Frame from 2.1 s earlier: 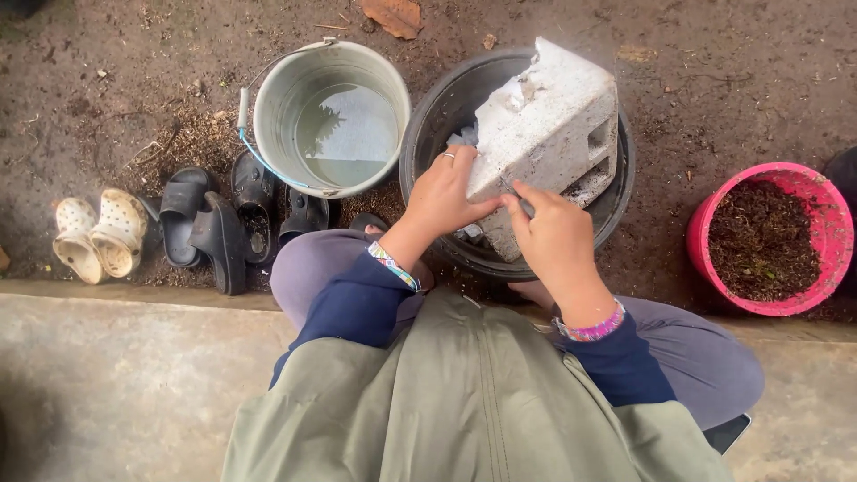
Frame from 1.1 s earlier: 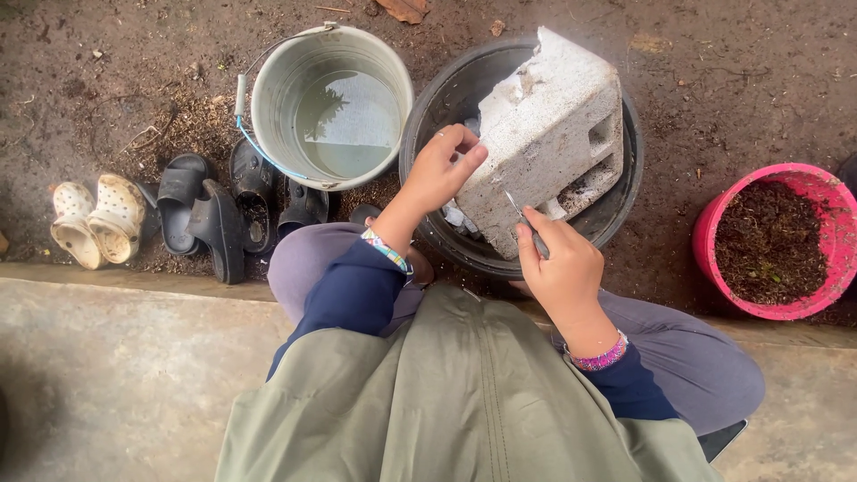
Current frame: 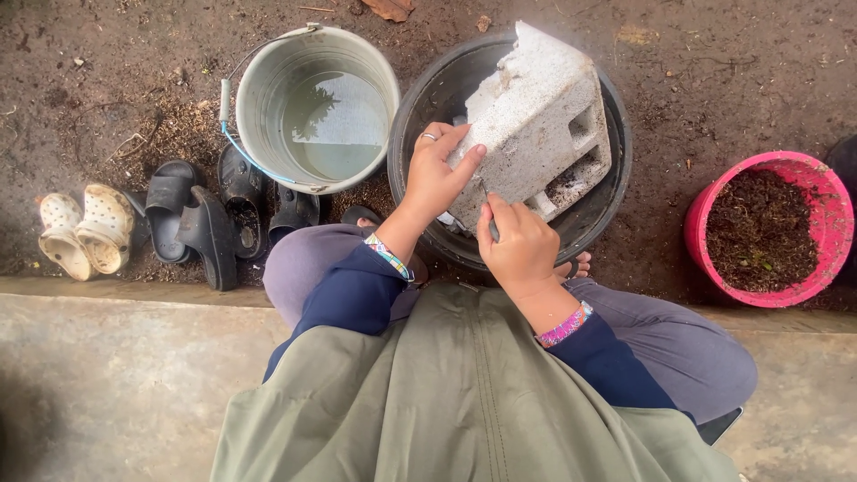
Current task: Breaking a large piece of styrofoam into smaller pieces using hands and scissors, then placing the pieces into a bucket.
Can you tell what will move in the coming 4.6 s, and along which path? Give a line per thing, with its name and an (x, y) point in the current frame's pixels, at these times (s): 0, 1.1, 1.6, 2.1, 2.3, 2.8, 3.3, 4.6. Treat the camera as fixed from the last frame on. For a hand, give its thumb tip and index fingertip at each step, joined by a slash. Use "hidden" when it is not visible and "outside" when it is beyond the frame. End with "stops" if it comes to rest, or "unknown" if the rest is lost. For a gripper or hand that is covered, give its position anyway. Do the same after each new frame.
small dark-handled knife: (490, 218) (494, 214) (518, 173) (517, 166) (516, 166) (508, 194) (498, 211) (509, 218)
left hand: (481, 149)/(468, 130) (493, 165)/(466, 133) (479, 152)/(467, 132) (475, 153)/(467, 132) (476, 155)/(465, 133) (492, 164)/(460, 129) (503, 167)/(470, 130) (485, 144)/(469, 135)
right hand: (489, 208)/(490, 198) (485, 199)/(493, 200) (514, 152)/(526, 181) (531, 138)/(542, 157) (532, 138)/(545, 152) (507, 203)/(498, 183) (495, 222)/(502, 201) (502, 213)/(502, 208)

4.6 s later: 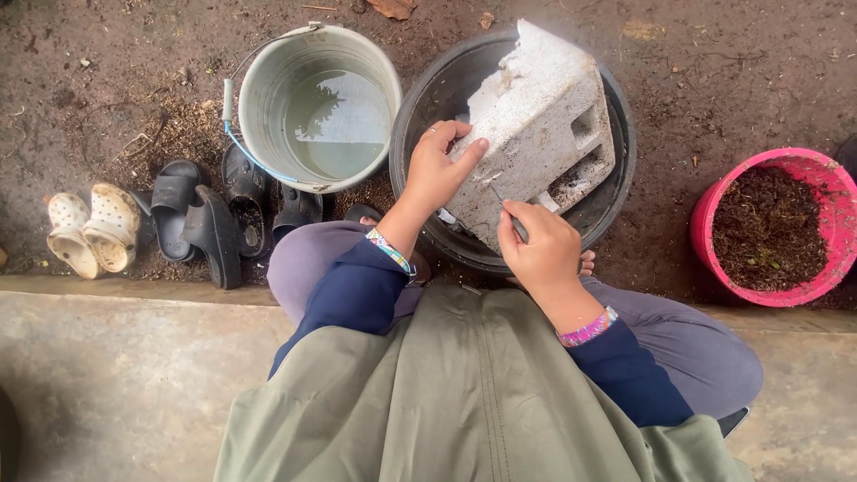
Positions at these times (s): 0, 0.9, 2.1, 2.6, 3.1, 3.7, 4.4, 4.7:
small dark-handled knife: (510, 217) (501, 206) (484, 219) (523, 224) (519, 235) (501, 218) (502, 206) (503, 206)
left hand: (486, 143)/(471, 134) (500, 168)/(470, 131) (486, 167)/(460, 131) (491, 162)/(466, 127) (485, 144)/(467, 131) stops
right hand: (503, 212)/(504, 207) (496, 192)/(498, 198) (477, 215)/(490, 195) (516, 227)/(517, 214) (509, 226)/(511, 218) (497, 210)/(504, 209) (495, 192)/(500, 198) (491, 200)/(506, 203)

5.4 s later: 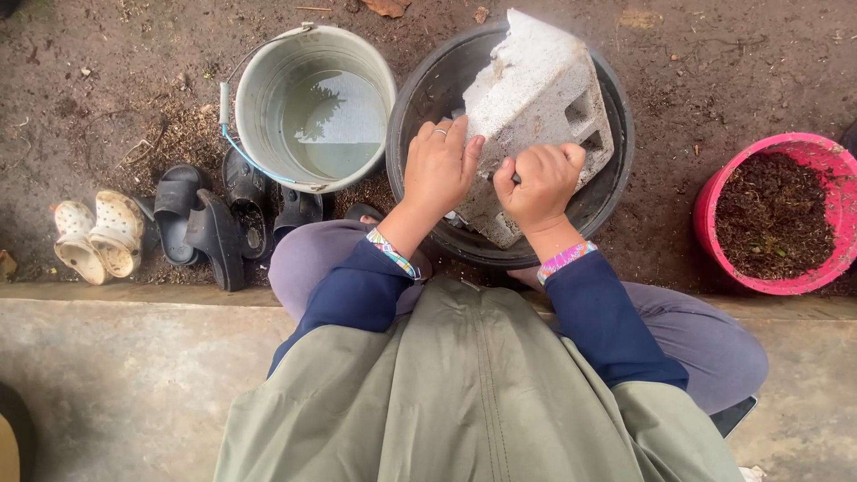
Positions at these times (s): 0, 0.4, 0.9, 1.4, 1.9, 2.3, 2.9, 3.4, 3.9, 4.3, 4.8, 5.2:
small dark-handled knife: (513, 178) (517, 162) (508, 195) (497, 213) (516, 189) (542, 216) (600, 219) (551, 222) (540, 230) (503, 228) (505, 211) (507, 198)
left hand: (483, 139)/(464, 120) (483, 145)/(461, 124) (494, 156)/(466, 125) (501, 152)/(477, 128) (505, 162)/(476, 121) (495, 153)/(467, 116) (480, 201)/(472, 138) (479, 227)/(484, 172) (476, 232)/(480, 182) (474, 233)/(483, 186) (473, 224)/(479, 187) (467, 228)/(473, 191)
right hand: (507, 160)/(522, 179) (508, 150)/(525, 170) (491, 187)/(496, 184) (492, 196)/(489, 191) (502, 190)/(497, 187) (530, 213)/(523, 210) (602, 216)/(598, 210) (538, 214)/(545, 208) (528, 220)/(531, 216) (507, 222)/(512, 224) (485, 229)/(489, 237) (486, 221)/(488, 220)

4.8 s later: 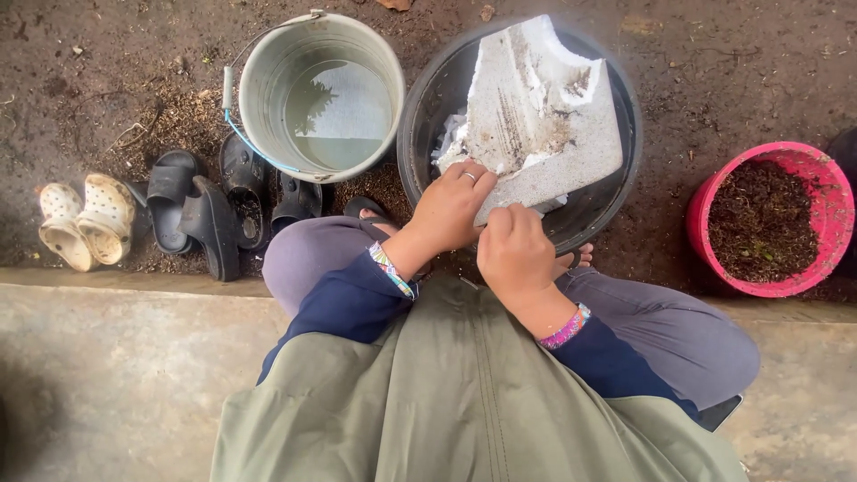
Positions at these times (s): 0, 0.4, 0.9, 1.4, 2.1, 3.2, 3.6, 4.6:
large white styrofoam block: (540, 119) (540, 120) (542, 117) (542, 115) (566, 122) (558, 93) (553, 101) (567, 111)
small dark-handled knife: (519, 205) (521, 193) (523, 178) (520, 187) hidden (529, 129) (527, 131) (623, 215)
left hand: (481, 219)/(489, 182) (475, 222)/(483, 185) (472, 228)/(481, 187) (472, 228)/(478, 185) (484, 230)/(495, 185) (502, 204)/(493, 146) (499, 201)/(495, 141) (509, 208)/(505, 150)
right hand: (498, 222)/(502, 230) (498, 215)/(499, 213) (517, 184)/(520, 186) (507, 193)/(514, 190) (513, 218)/(523, 228) (509, 124)/(537, 138) (504, 101)/(544, 107) (595, 208)/(590, 204)

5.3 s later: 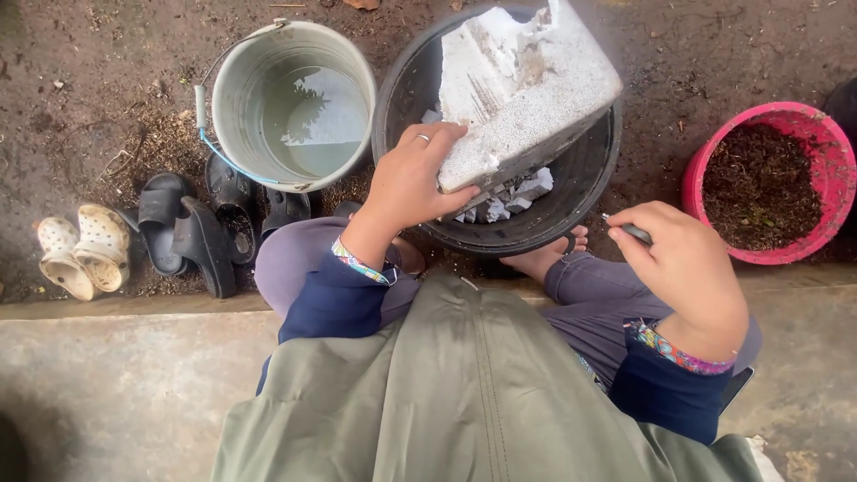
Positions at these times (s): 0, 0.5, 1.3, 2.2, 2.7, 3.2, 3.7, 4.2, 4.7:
large white styrofoam block: (522, 94) (527, 95) (523, 85) (533, 100) (530, 103) (542, 101) (551, 134) (576, 176) (551, 126)
small dark-handled knife: (631, 230) (630, 216) hidden (606, 234) stops
left hand: (473, 191)/(461, 131) (475, 191)/(461, 130) (475, 187)/(463, 126) (493, 217)/(490, 160) (503, 238)/(508, 174) (516, 232)/(518, 165) (498, 311)/(524, 249) (505, 332)/(518, 267) (493, 244)/(495, 206)
right hand: (619, 229)/(613, 224) (626, 224)/(624, 224) (581, 231)/(593, 232) (498, 220)/(505, 154) (517, 199)/(521, 166) (520, 192)/(536, 157) (527, 287)/(541, 236) (512, 316)/(548, 270) (493, 243)/(525, 206)

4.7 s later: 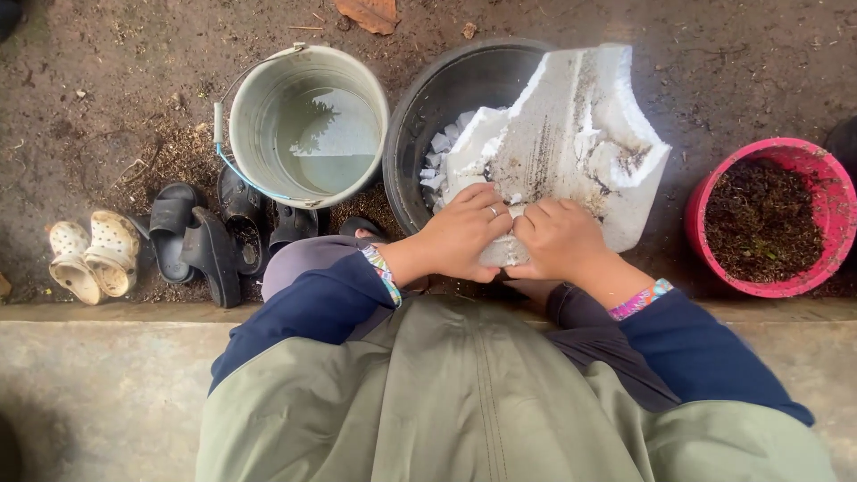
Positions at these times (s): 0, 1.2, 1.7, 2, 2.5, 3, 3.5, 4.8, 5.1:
large white styrofoam block: (558, 157) (566, 117) (505, 82) (510, 99) (515, 102) (536, 41) (452, 12) (528, 89) (533, 111)
small dark-handled knife: (610, 265) (610, 265) (610, 265) (610, 265) (610, 265) (619, 245) (623, 236) (668, 155) hidden
left hand: (498, 268)/(502, 231) (486, 216)/(489, 166) (486, 173)/(452, 132) (496, 190)/(467, 150) (491, 174)/(464, 134) (505, 127)/(480, 97) (415, 119)/(406, 101) (517, 211)/(496, 176) (529, 232)/(513, 201)
right hand: (498, 266)/(530, 232) (490, 210)/(503, 147) (458, 200)/(506, 153) (478, 201)/(514, 166) (665, 146)/(687, 128) (593, 199)/(589, 206) (632, 210)/(635, 220) (624, 175)/(634, 154) (557, 161)/(611, 152)

